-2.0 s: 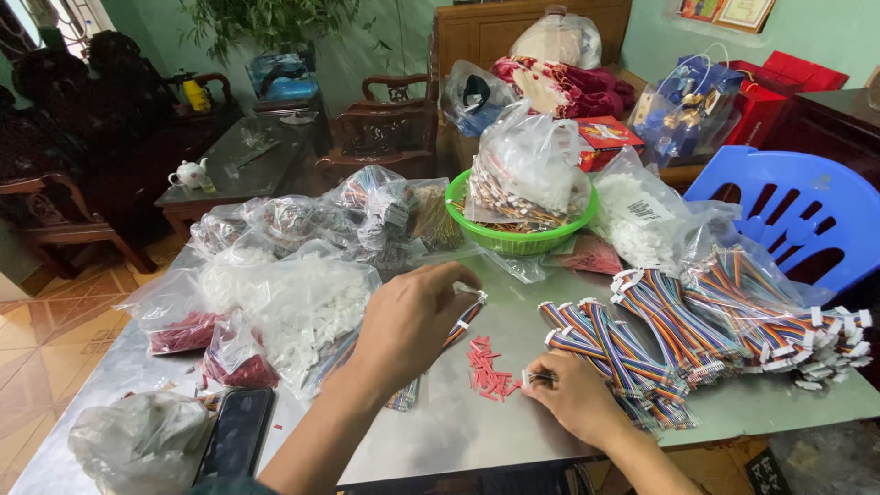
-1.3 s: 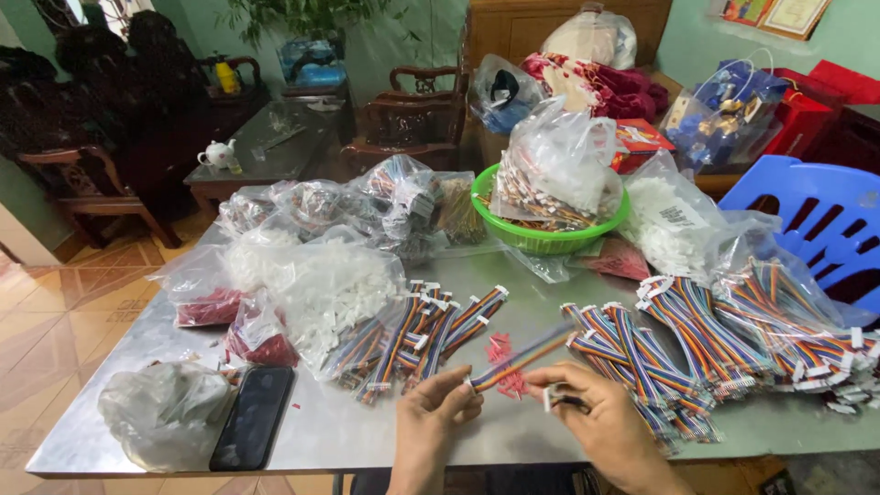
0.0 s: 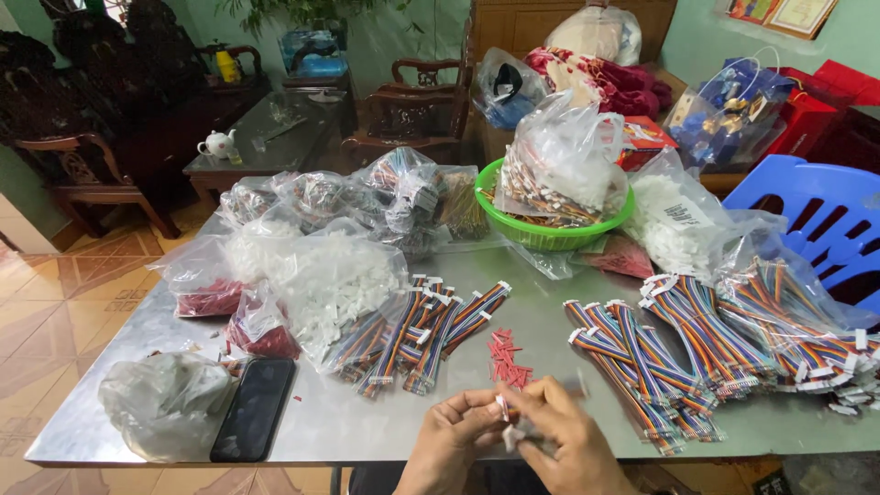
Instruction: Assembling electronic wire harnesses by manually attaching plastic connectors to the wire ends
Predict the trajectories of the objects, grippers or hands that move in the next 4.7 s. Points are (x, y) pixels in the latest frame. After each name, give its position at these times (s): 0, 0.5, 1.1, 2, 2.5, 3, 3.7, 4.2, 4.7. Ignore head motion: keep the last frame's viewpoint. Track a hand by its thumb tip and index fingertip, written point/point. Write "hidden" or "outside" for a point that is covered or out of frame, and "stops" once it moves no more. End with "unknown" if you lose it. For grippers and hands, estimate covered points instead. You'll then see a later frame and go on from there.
small black tool with white tip: (523, 436) hidden hidden (564, 374) (558, 374) (577, 367) (556, 422) (559, 414) (568, 410)
rainbow ribbon cable: hidden hidden hidden (473, 306) (470, 207) (481, 238) (539, 402) (524, 407) (551, 412)
left hand: (501, 406)/(504, 396) (507, 416)/(507, 405) (506, 410)/(503, 399) (501, 300)/(493, 284) (468, 241)/(486, 217) (477, 232)/(482, 226) (519, 390)/(515, 377) (499, 403)/(509, 393) (503, 409)/(510, 393)
right hand: (512, 433)/(503, 377) (519, 415)/(535, 425) (517, 411)/(530, 425) (549, 382)/(547, 380) (549, 381)/(550, 376) (568, 372)/(549, 360) (545, 420)/(537, 403) (543, 410)/(537, 387) (533, 405)/(525, 391)

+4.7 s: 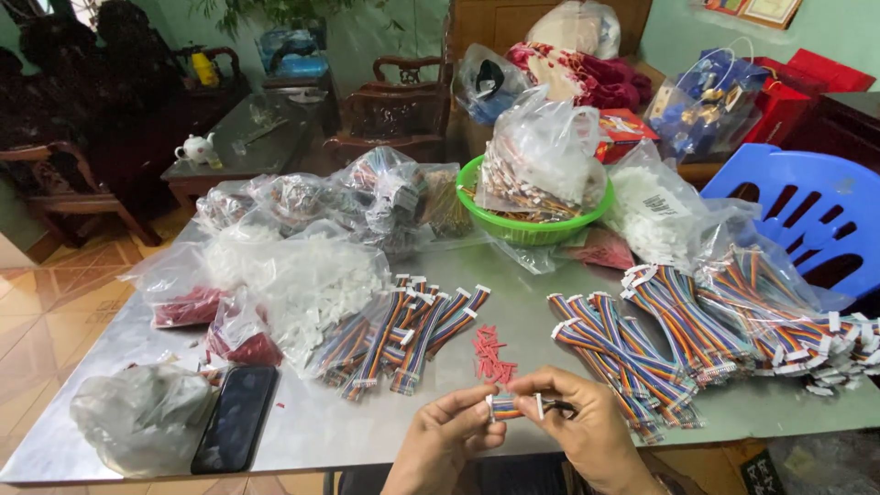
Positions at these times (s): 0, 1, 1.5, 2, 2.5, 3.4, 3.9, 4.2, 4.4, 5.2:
small black tool with white tip: (553, 404) (530, 406) (537, 400) (544, 394) (549, 369) (559, 366) (570, 367) (573, 367) (580, 362) (561, 391)
rainbow ribbon cable: (536, 407) (559, 394) (557, 405) (522, 391) hidden hidden hidden hidden hidden hidden
rainbow ribbon cable: hidden hidden hidden hidden (454, 318) (457, 287) (470, 319) (455, 277) (455, 277) (533, 400)
left hand: (489, 407)/(496, 390) (493, 407)/(496, 402) (496, 414)/(495, 406) (492, 385)/(489, 379) (470, 320)/(463, 309) (420, 269)/(428, 267) (426, 302)/(440, 292) (424, 283)/(433, 277) (437, 276)/(443, 269) (495, 400)/(501, 383)
right hand: (518, 401)/(510, 387) (515, 416)/(520, 417) (507, 421)/(522, 431) (529, 407)/(537, 390) (536, 375)/(534, 375) (537, 381)/(537, 370) (558, 371)/(546, 365) (562, 371)/(550, 368) (565, 364)/(556, 360) (521, 401)/(514, 385)

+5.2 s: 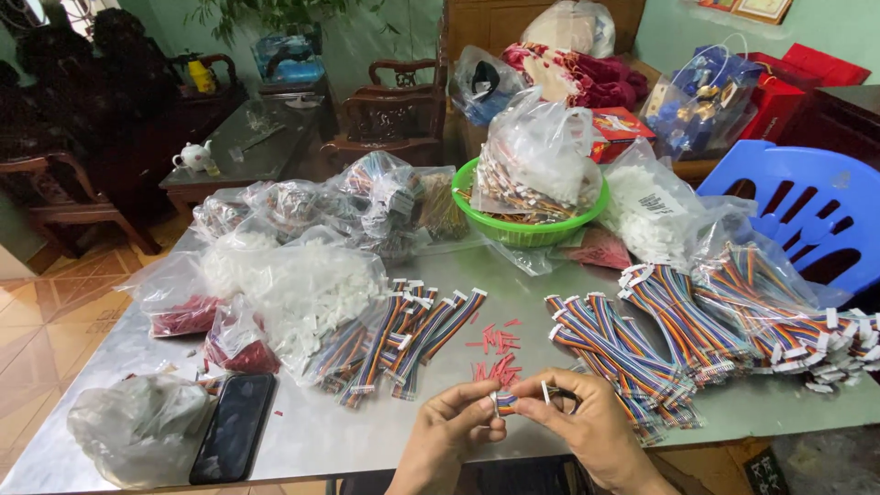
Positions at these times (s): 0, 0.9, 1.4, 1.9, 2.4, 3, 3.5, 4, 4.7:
small black tool with white tip: (557, 393) (531, 418) (518, 416) (521, 407) hidden hidden (608, 347) (528, 333) (533, 347)
rainbow ribbon cable: (529, 403) (527, 387) (542, 385) (543, 381) (539, 377) (540, 379) (610, 372) hidden hidden
rainbow ribbon cable: hidden hidden hidden hidden hidden hidden hidden (438, 303) (407, 294)
left hand: (492, 403)/(497, 387) (487, 404)/(489, 392) (498, 414)/(497, 403) (493, 405)/(492, 399) (499, 414)/(498, 404) (494, 413)/(492, 404) (477, 329)/(465, 316) (438, 304)/(448, 286) (397, 305)/(405, 289)
right hand: (517, 404)/(510, 388) (498, 427)/(487, 379) (511, 418)/(525, 426) (512, 411)/(534, 427) (509, 418)/(521, 426) (505, 419)/(518, 430) (586, 360)/(601, 366) (530, 340)/(519, 326) (535, 352)/(532, 347)

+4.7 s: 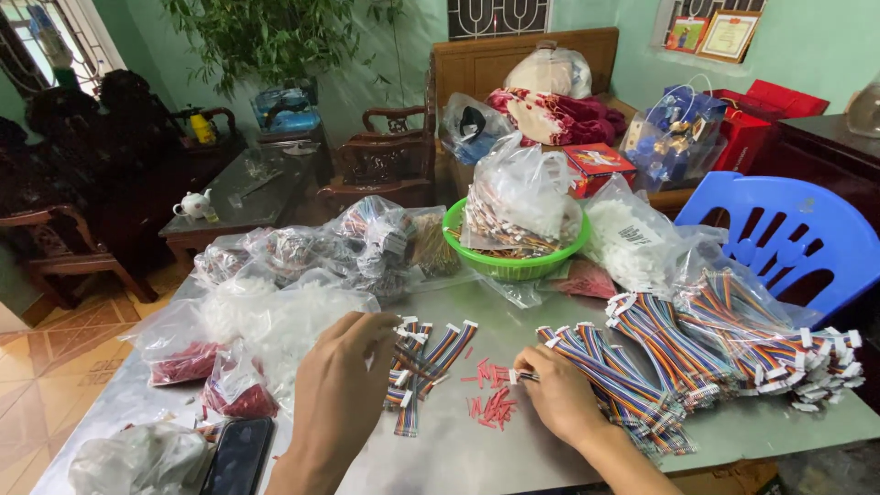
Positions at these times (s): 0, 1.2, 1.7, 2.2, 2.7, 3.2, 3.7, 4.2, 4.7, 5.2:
small black tool with white tip: (524, 377) (516, 463) (512, 468) (525, 446) (550, 418) (572, 392) (593, 368) (531, 386) (535, 387) (555, 415)
rainbow ribbon cable: (399, 330) (546, 436) (539, 440) (550, 428) (549, 424) (544, 424) (591, 392) hidden hidden hidden
rainbow ribbon cable: hidden (428, 354) (428, 354) (428, 354) (428, 354) (428, 354) (428, 354) (446, 342) (449, 343) (484, 382)
left hand: (389, 341)/(397, 326) (487, 443)/(488, 427) (489, 441)/(492, 427) (486, 438)/(487, 426) (497, 447)/(494, 434) (493, 449)/(491, 437) (473, 372)/(475, 353) (472, 338)/(464, 328) (469, 309)/(460, 307) (430, 379)/(441, 365)
right hand: (526, 382)/(523, 377) (502, 459)/(486, 433) (506, 453)/(486, 427) (509, 449)/(522, 453) (507, 452)/(519, 459) (503, 452)/(517, 461) (575, 384)/(586, 381) (529, 395)/(526, 383) (534, 393)/(525, 384) (533, 415)/(517, 398)

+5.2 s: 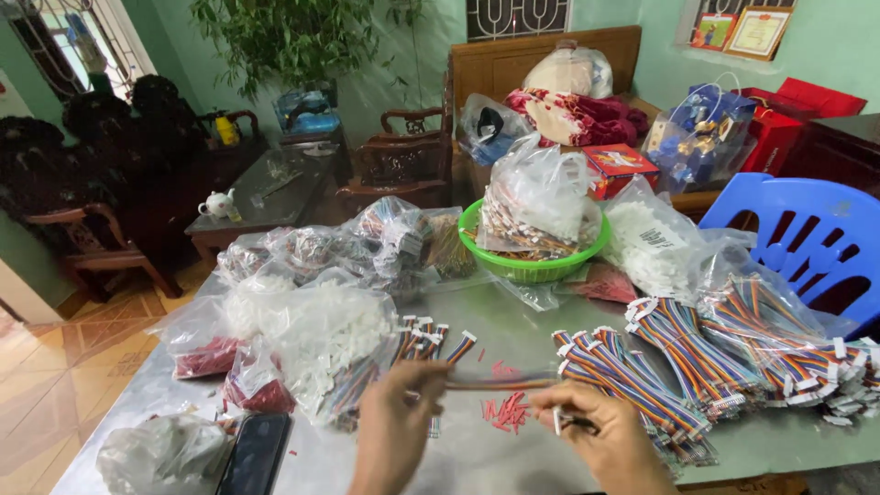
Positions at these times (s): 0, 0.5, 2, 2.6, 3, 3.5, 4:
small black tool with white tip: (571, 419) (542, 439) hidden (506, 446) (606, 359) (534, 388) (557, 385)
rainbow ribbon cable: (498, 384) (540, 415) (549, 430) (534, 422) (595, 386) hidden hidden
rainbow ribbon cable: hidden hidden hidden hidden hidden (394, 348) (357, 313)
left hand: (443, 380)/(454, 366) (485, 439)/(488, 421) (498, 446)/(499, 434) (488, 441)/(488, 430) (431, 390)/(422, 372) (380, 352)/(398, 340) (350, 302)/(361, 292)
right hand: (548, 419)/(531, 401) (531, 445)/(508, 409) (508, 450)/(520, 462) (500, 453)/(515, 454) (595, 374)/(602, 369) (531, 394)/(527, 390) (568, 393)/(546, 388)

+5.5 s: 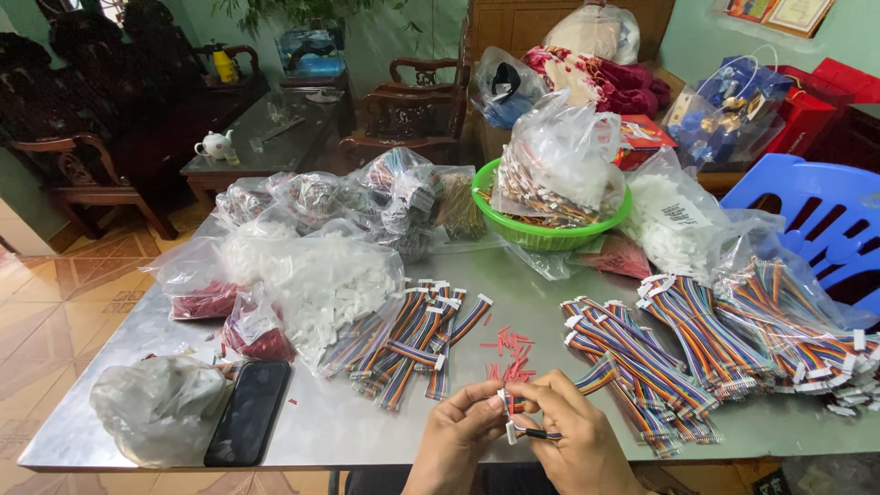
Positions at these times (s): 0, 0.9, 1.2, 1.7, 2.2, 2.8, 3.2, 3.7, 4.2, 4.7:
small black tool with white tip: (531, 433) (534, 435) (527, 440) (544, 418) (579, 389) (616, 358) (639, 339) (541, 346) (569, 350) (593, 378)
rainbow ribbon cable: (564, 392) (552, 405) (549, 407) (566, 405) (562, 398) (536, 410) (634, 367) hidden hidden hidden
rainbow ribbon cable: hidden hidden hidden hidden hidden hidden hidden (412, 317) (386, 281) (508, 344)
left hand: (501, 402)/(503, 387) (501, 406)/(507, 395) (501, 406)/(509, 399) (507, 409)/(509, 397) (510, 413)/(508, 401) (494, 402)/(494, 393) (446, 376)/(446, 349) (401, 330)/(414, 326) (350, 273)/(358, 259) (448, 371)/(444, 359)
right hand: (522, 418)/(505, 388) (520, 424)/(510, 404) (512, 421)/(503, 403) (529, 419)/(544, 430) (520, 416)/(534, 429) (524, 424)/(534, 401) (616, 351)/(639, 357) (535, 357)/(533, 356) (544, 367)/(554, 359) (572, 382)/(560, 374)

